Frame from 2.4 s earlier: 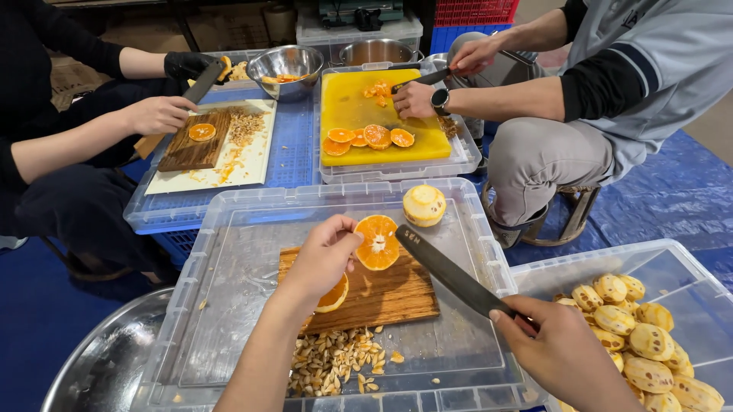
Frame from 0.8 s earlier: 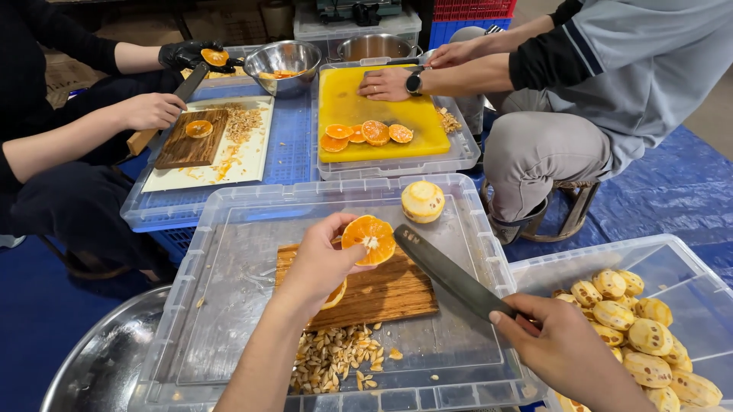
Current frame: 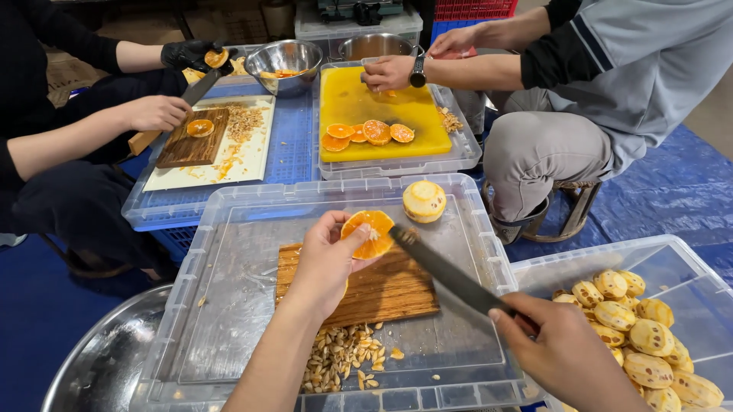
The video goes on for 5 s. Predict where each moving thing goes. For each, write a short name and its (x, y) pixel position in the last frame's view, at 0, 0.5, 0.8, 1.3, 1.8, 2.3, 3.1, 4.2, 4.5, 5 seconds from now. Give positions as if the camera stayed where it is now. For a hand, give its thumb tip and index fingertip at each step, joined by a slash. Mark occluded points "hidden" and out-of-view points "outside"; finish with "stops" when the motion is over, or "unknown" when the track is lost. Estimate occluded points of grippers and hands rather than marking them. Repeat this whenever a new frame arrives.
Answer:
round orange slice: (369, 235) (376, 239) (376, 240) (378, 243) (379, 243) (373, 232) (380, 240) (371, 232) (373, 235) (376, 253)
left hand: (367, 228)/(365, 224) (374, 238)/(375, 225) (378, 238)/(376, 223) (377, 242)/(380, 227) (379, 242)/(381, 224) (374, 234)/(369, 219) (379, 244)/(380, 222) (367, 231)/(365, 216) (361, 227)/(369, 219) (360, 231)/(365, 224)
right hand: (495, 315)/(494, 332) (494, 314)/(497, 337) (498, 316)/(499, 327) (501, 319)/(504, 330) (494, 325)/(509, 353) (488, 313)/(500, 337) (487, 321)/(505, 348) (505, 307)/(501, 321) (500, 308)/(489, 298) (493, 318)/(484, 306)

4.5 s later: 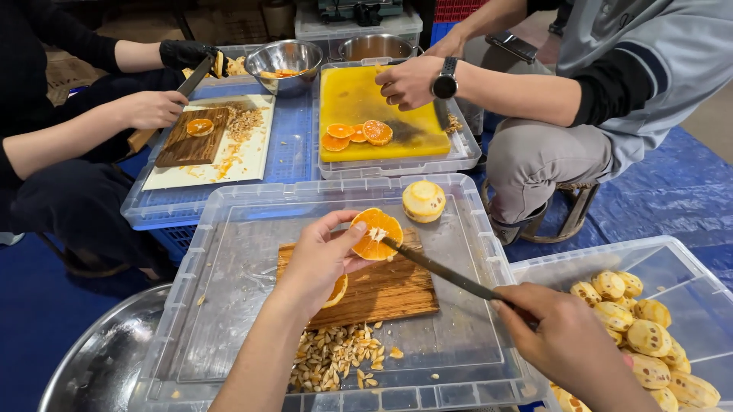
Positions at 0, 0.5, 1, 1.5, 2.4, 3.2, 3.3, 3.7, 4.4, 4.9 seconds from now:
black-bladed knife with pink handle: (481, 292) (478, 303) (481, 287) (455, 333) (472, 302) (480, 306) (482, 312) (482, 312) (469, 339) (480, 305)
round orange slice: (376, 235) (379, 253) (385, 256) (373, 248) (380, 258) (379, 261) (375, 252) (366, 247) (354, 228) (369, 256)
left hand: (364, 226)/(371, 218) (362, 231)/(368, 224) (367, 238)/(377, 228) (352, 230)/(362, 225) (373, 235)/(377, 224) (371, 238)/(376, 226) (364, 231)/(372, 225) (366, 238)/(371, 224) (343, 220)/(342, 202) (372, 240)/(373, 243)
right hand: (502, 308)/(491, 298) (495, 318)/(486, 306) (493, 304)/(487, 293) (470, 339)/(456, 326) (485, 316)/(480, 310) (500, 317)/(489, 310) (501, 322)/(492, 316) (500, 325)/(493, 319) (486, 343)/(482, 346) (498, 321)/(499, 332)

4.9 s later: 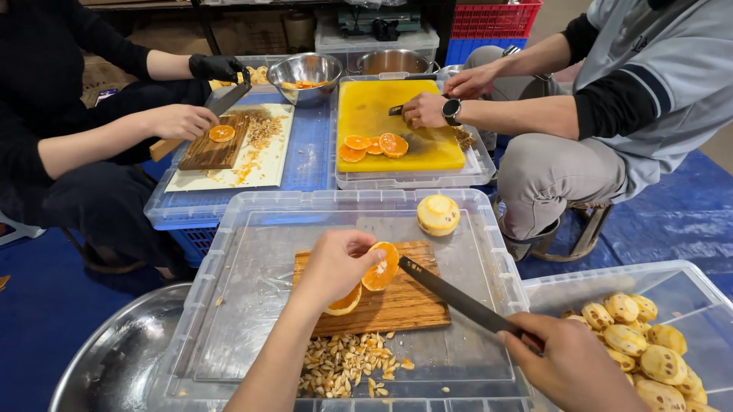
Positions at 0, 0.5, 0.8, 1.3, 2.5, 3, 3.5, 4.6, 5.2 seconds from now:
black-bladed knife with pink handle: (488, 319) (487, 316) (488, 310) (490, 312) (469, 328) (476, 321) (479, 320) (478, 335) (499, 318)
round orange slice: (380, 265) (379, 263) (379, 249) (396, 252) (382, 273) (380, 274) (382, 275) (382, 280) (395, 294)
left hand: (383, 250)/(384, 253) (376, 259)/(374, 246) (381, 247)/(387, 238) (389, 248)/(385, 256) (379, 262)/(371, 281) (371, 261)/(380, 281) (369, 261)/(373, 283) (373, 263)/(375, 254) (402, 318)/(408, 279)
right hand: (505, 337)/(506, 347) (499, 333)/(501, 349) (503, 330)/(499, 337) (503, 329)/(500, 341) (481, 340)/(483, 357) (492, 335)/(491, 346) (492, 334)/(489, 342) (495, 350)/(488, 354) (515, 339)/(515, 349)

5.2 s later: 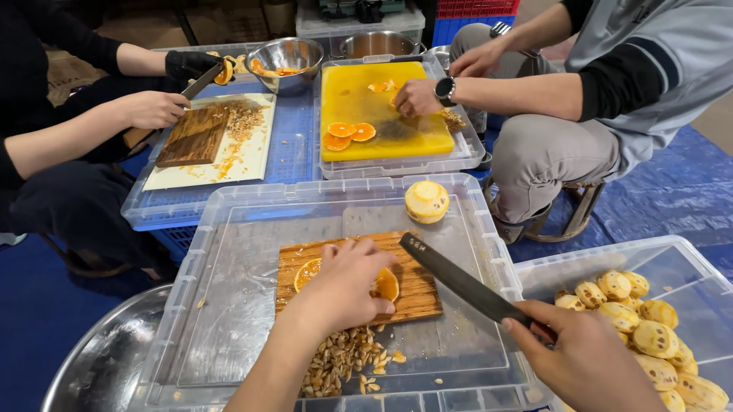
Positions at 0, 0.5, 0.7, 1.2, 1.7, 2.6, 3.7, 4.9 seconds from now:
black-bladed knife with pink handle: (493, 306) (483, 305) (468, 308) (469, 309) (475, 308) (478, 294) (457, 284) (441, 251)
round orange slice: (385, 286) (376, 248) (378, 246) (377, 247) (381, 251) (350, 208) (372, 132) (372, 132)
peeled orange half: (314, 278) (314, 278) (314, 278) (314, 278) (314, 278) (314, 278) (314, 278) (282, 252)
left hand: (393, 311)/(398, 270) (375, 238)/(378, 240) (371, 237)/(381, 237) (372, 238)/(381, 239) (376, 241)/(390, 239) (341, 208)/(335, 197) (333, 218)/(325, 209) (352, 265)/(326, 232)
right hand: (509, 326)/(510, 336) (500, 327)/(496, 333) (482, 327)/(480, 333) (483, 327)/(480, 334) (487, 325)/(487, 338) (495, 313)/(492, 318) (475, 299)/(473, 297) (455, 262)/(463, 277)

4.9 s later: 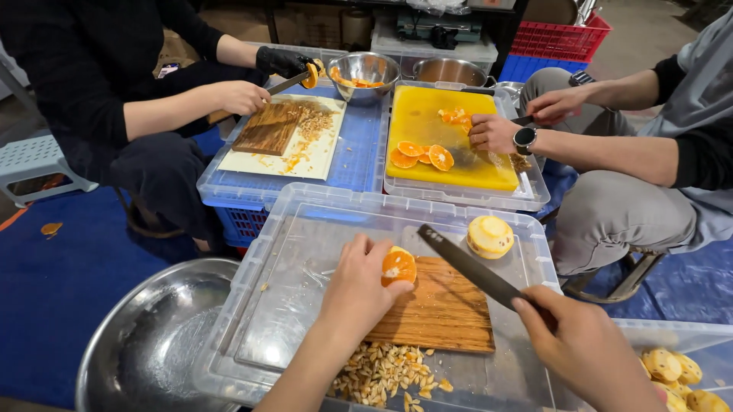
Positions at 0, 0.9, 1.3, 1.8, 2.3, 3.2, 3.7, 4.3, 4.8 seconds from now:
black-bladed knife with pink handle: (504, 292) (493, 321) (497, 325) (492, 333) (497, 323) (505, 318) (509, 313) (512, 329) (519, 318)
peeled orange half: (396, 268) (401, 279) (400, 279) (399, 279) (411, 273) (422, 273) (423, 273) (425, 274) (428, 270)
left hand: (413, 285)/(392, 247) (396, 263)/(401, 264) (394, 261)/(400, 260) (391, 261)/(398, 257) (397, 271)/(400, 249) (410, 262)/(419, 253) (407, 259)/(419, 252) (408, 259)/(424, 253) (410, 273)/(425, 242)
right hand: (519, 306)/(523, 322) (511, 336)/(512, 345) (519, 343)/(518, 343) (514, 349)/(521, 355) (518, 338)/(523, 349) (525, 333)/(528, 341) (529, 329)/(527, 324) (527, 344)/(528, 344) (539, 334)/(541, 341)

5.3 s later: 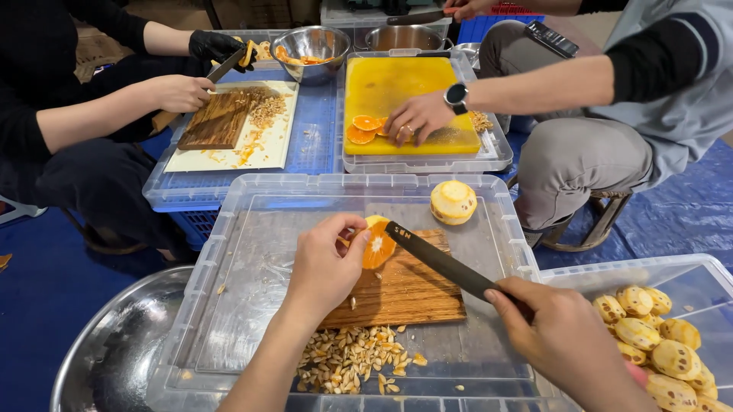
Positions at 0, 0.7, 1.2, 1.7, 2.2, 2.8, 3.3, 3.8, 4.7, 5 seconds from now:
black-bladed knife with pink handle: (476, 285) (469, 289) (465, 295) (480, 284) (474, 280) (476, 286) (471, 288) (478, 284) (486, 282) (491, 273)
left hand: (365, 234)/(371, 232) (369, 237)/(370, 234) (361, 234)/(370, 230) (359, 233)/(370, 224) (365, 242)/(377, 217) (364, 234)/(372, 218) (363, 232)/(372, 219) (362, 232)/(371, 218) (364, 239)/(378, 207) (359, 225)/(364, 213)
right hand: (493, 297)/(493, 303) (482, 300)/(481, 309) (471, 296)/(489, 322) (487, 290)/(494, 317) (488, 290)/(486, 294) (492, 297)/(494, 295) (483, 298)/(483, 295) (494, 297)/(492, 292) (503, 295)/(503, 295) (510, 288)/(506, 284)

